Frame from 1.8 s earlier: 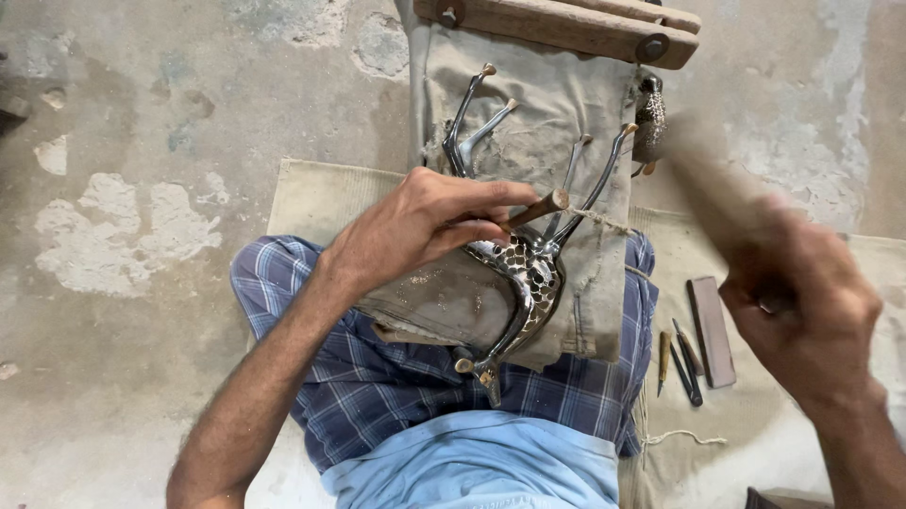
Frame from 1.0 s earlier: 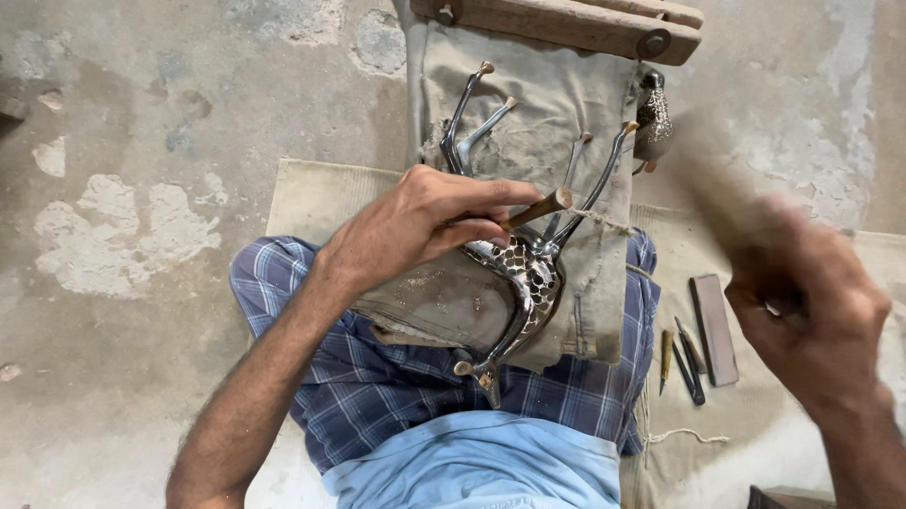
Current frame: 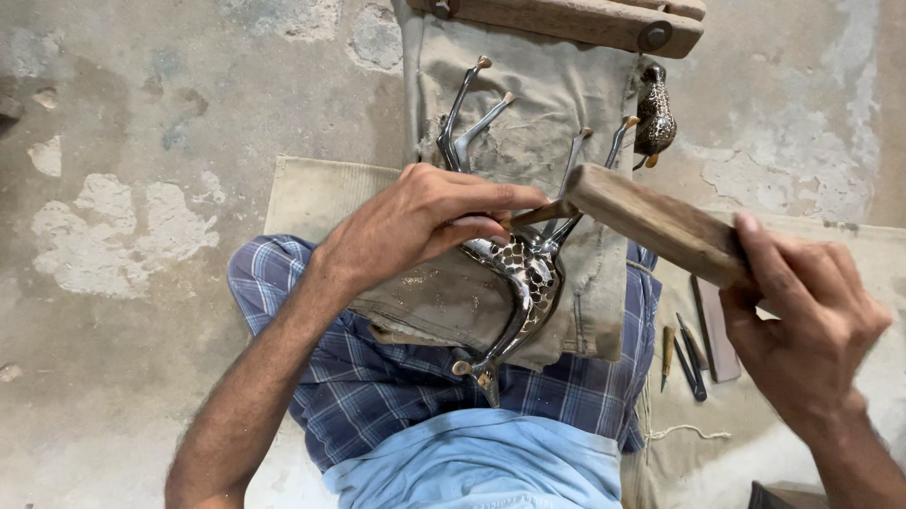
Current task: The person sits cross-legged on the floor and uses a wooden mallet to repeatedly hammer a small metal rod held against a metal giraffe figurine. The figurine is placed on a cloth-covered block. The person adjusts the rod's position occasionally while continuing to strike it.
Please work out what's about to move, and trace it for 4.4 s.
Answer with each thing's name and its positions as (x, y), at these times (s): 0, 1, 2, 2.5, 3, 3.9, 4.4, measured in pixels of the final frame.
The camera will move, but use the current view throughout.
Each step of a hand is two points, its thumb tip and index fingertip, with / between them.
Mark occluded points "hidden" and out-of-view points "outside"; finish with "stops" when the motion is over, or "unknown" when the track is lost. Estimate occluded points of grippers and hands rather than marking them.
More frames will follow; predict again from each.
wooden mallet stick: (672, 229) (775, 277) (649, 187) (651, 180) (705, 118) (651, 182) (645, 190)
small metal rod (chisel): (535, 215) (486, 190) (492, 202) stops
left hand: (501, 241)/(542, 203) (476, 228)/(481, 174) (482, 233)/(490, 179) stops
right hand: (733, 274)/(750, 225) (662, 295)/(688, 264) (735, 233)/(730, 145) (742, 238)/(714, 154) (749, 220)/(756, 119) (750, 240)/(728, 152) (743, 242)/(729, 153)

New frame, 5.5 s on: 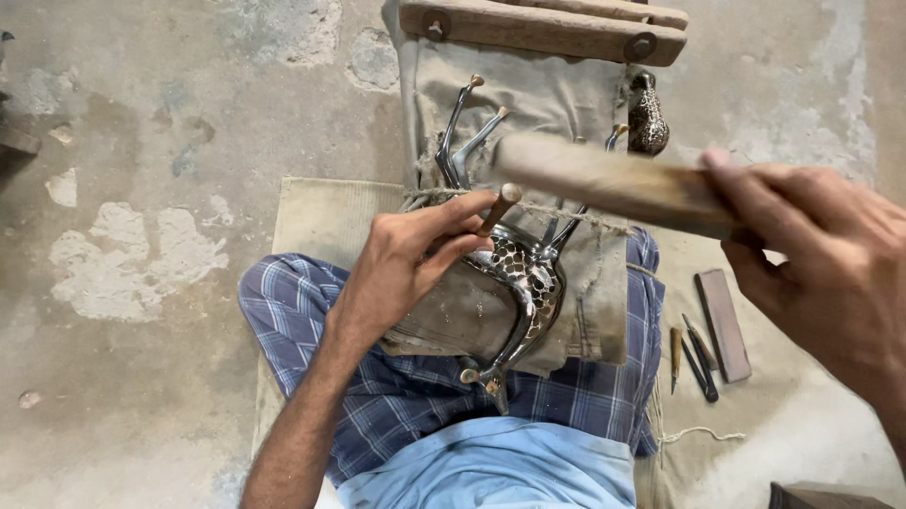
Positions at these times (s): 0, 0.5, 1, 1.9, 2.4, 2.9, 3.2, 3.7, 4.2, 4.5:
wooden mallet stick: (644, 189) (638, 189) (731, 134) (648, 191) (699, 194) (689, 163) (630, 217) (632, 199) (644, 207) (719, 187)
small metal rod (chisel): (497, 211) (499, 210) (500, 210) (501, 215) (499, 219) (498, 217) (486, 230) (487, 223) stops
left hand: (480, 244)/(495, 190) (479, 242)/(493, 189) (478, 241)/(491, 190) (481, 250)/(496, 201) (480, 251)/(494, 204) (480, 249)/(491, 201) (477, 249)/(485, 202) (475, 248)/(486, 201) (469, 249)/(474, 207) (470, 247)/(473, 206)
right hand: (722, 240)/(720, 158) (716, 239)/(706, 157) (731, 217)/(767, 128) (721, 235)/(720, 152) (749, 234)/(740, 159) (721, 233)/(700, 160) (729, 236)/(719, 158) (734, 225)/(712, 152) (738, 234)/(702, 163) (735, 251)/(764, 147)

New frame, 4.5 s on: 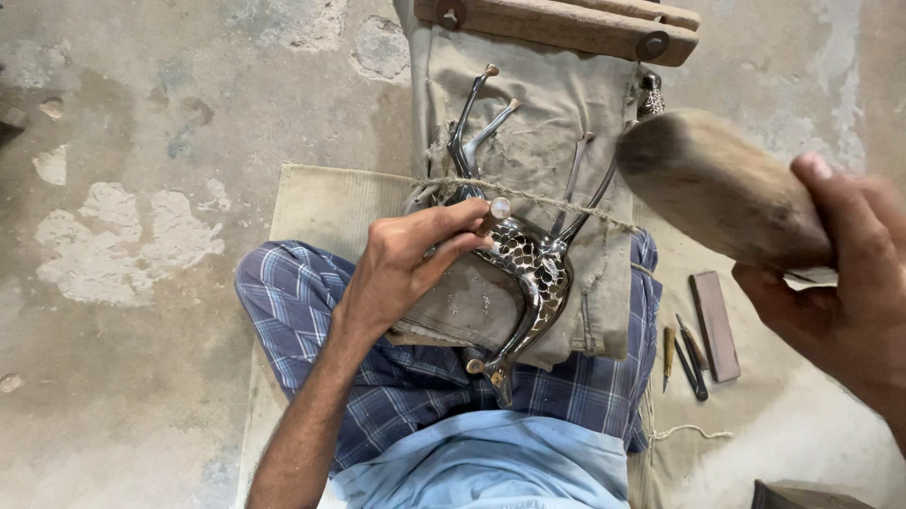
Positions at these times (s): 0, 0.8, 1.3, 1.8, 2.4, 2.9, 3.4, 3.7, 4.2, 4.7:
wooden mallet stick: (729, 194) (638, 229) (653, 229) (641, 225) (689, 212) (642, 199) (641, 206) (636, 201) (711, 225) (770, 276)
small metal rod (chisel): (491, 219) (490, 231) (503, 234) (498, 232) (495, 232) (493, 220) (502, 213) (494, 219) (505, 219) (487, 206)
left hand: (478, 244)/(483, 202) (475, 248)/(494, 215) (471, 248)/(498, 221) (470, 252)/(489, 218) (468, 251)/(485, 218) (471, 242)/(488, 204) (476, 239)/(493, 198) (470, 243)/(484, 205) (472, 246)/(488, 211) (471, 231)/(487, 185)
right hand: (740, 256)/(777, 156) (729, 263)/(722, 186) (742, 258)/(740, 187) (735, 258)/(722, 191) (742, 255)/(734, 178) (753, 246)/(732, 172) (736, 255)/(708, 186) (730, 248)/(709, 181) (712, 252)/(696, 184) (624, 309)/(636, 282)

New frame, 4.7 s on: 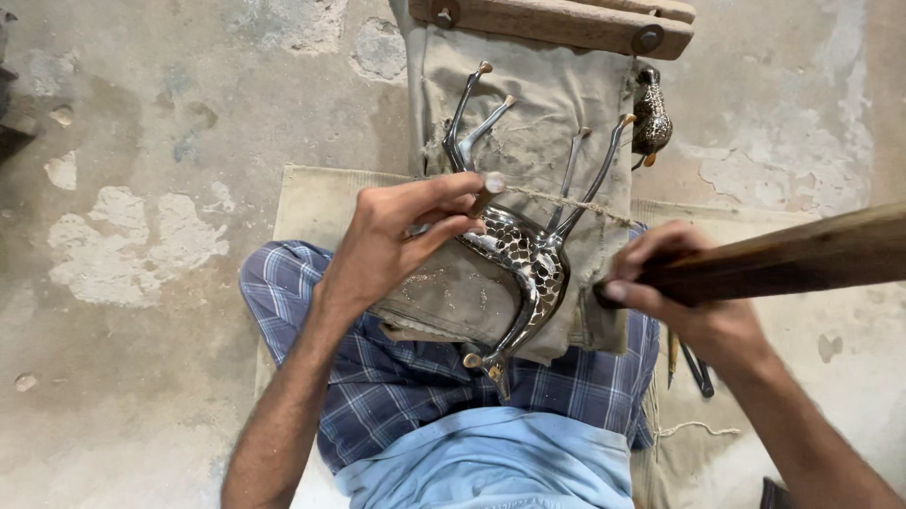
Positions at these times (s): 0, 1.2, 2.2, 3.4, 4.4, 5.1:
wooden mallet stick: (772, 262) (648, 170) (653, 188) (737, 144) (638, 195) (628, 203)
small metal rod (chisel): (483, 198) (501, 197) (503, 202) (505, 197) (502, 202) (496, 202)
left hand: (468, 223)/(481, 177) (478, 230)/(501, 184) (482, 231)/(503, 184) (476, 231)/(498, 185) (476, 230)/(498, 190) (475, 231)/(493, 191)
right hand: (623, 299)/(635, 272) (666, 243)/(693, 212) (667, 259)/(706, 216) (701, 216)/(748, 155) (713, 220)/(709, 170) (706, 230)/(695, 177)

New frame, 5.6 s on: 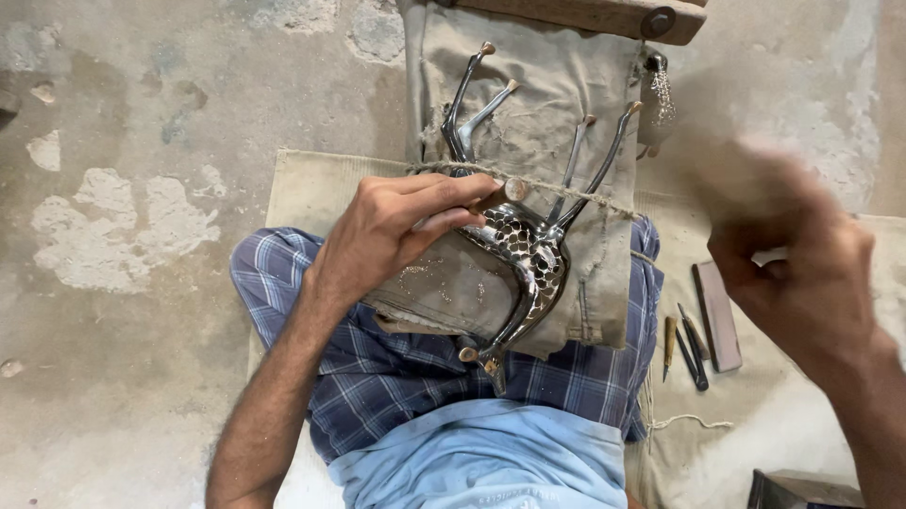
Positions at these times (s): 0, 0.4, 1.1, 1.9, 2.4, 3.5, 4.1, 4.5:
wooden mallet stick: (729, 163) (639, 189) (629, 187) (817, 121) (822, 136) (633, 176) (645, 188) (768, 255)
small metal rod (chisel): (503, 195) (498, 202) (487, 199) (491, 200) (491, 195) (490, 182) (455, 171) (468, 167)
left hand: (472, 225)/(492, 187) (469, 227)/(490, 192) (467, 226)/(483, 185) (464, 225)/(484, 189) (464, 225)/(480, 185) (472, 215)/(481, 161) (451, 190)/(456, 154) (461, 206)/(467, 155)
right hand: (722, 219)/(747, 153) (730, 207)/(723, 138) (748, 220)/(704, 145) (762, 201)/(735, 111) (756, 216)/(708, 134) (719, 234)/(712, 158) (723, 238)/(726, 187) (597, 289)/(605, 264)

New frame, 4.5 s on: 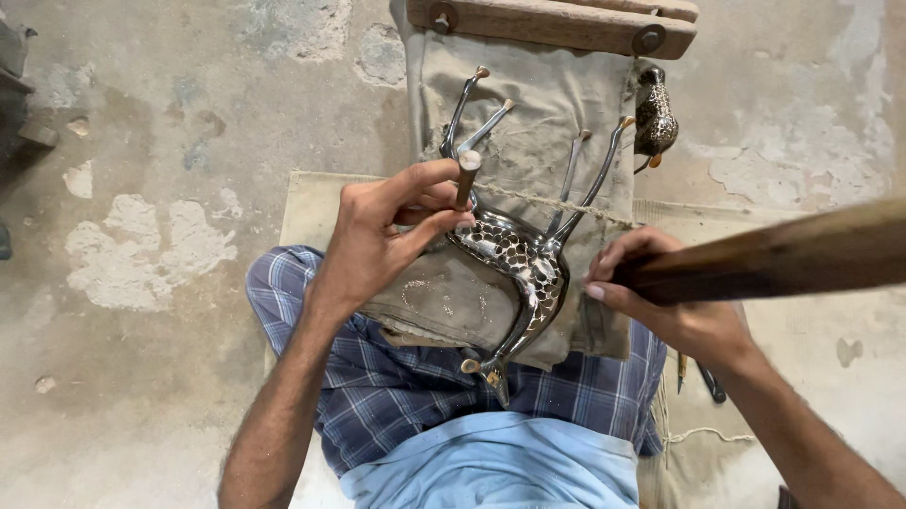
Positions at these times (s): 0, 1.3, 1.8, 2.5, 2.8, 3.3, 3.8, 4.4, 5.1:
wooden mallet stick: (772, 259) (607, 186) (810, 218) (627, 168) (724, 129) (664, 169) (635, 188) (654, 180) (709, 136)
small metal rod (chisel): (466, 181) (461, 202) (490, 183) (513, 177) (515, 178) (517, 183) stops
left hand: (460, 219)/(463, 170) (454, 223)/(459, 177) (474, 220)/(483, 168) (492, 212)/(514, 165) (491, 218)/(511, 167) stops
right hand: (599, 297)/(607, 272) (731, 215)/(712, 138) (686, 261)/(723, 213) (684, 223)/(717, 158) (689, 232)/(715, 175) (700, 237)/(721, 162) (697, 221)/(712, 169) (700, 224)/(720, 167) (699, 229)/(701, 184)

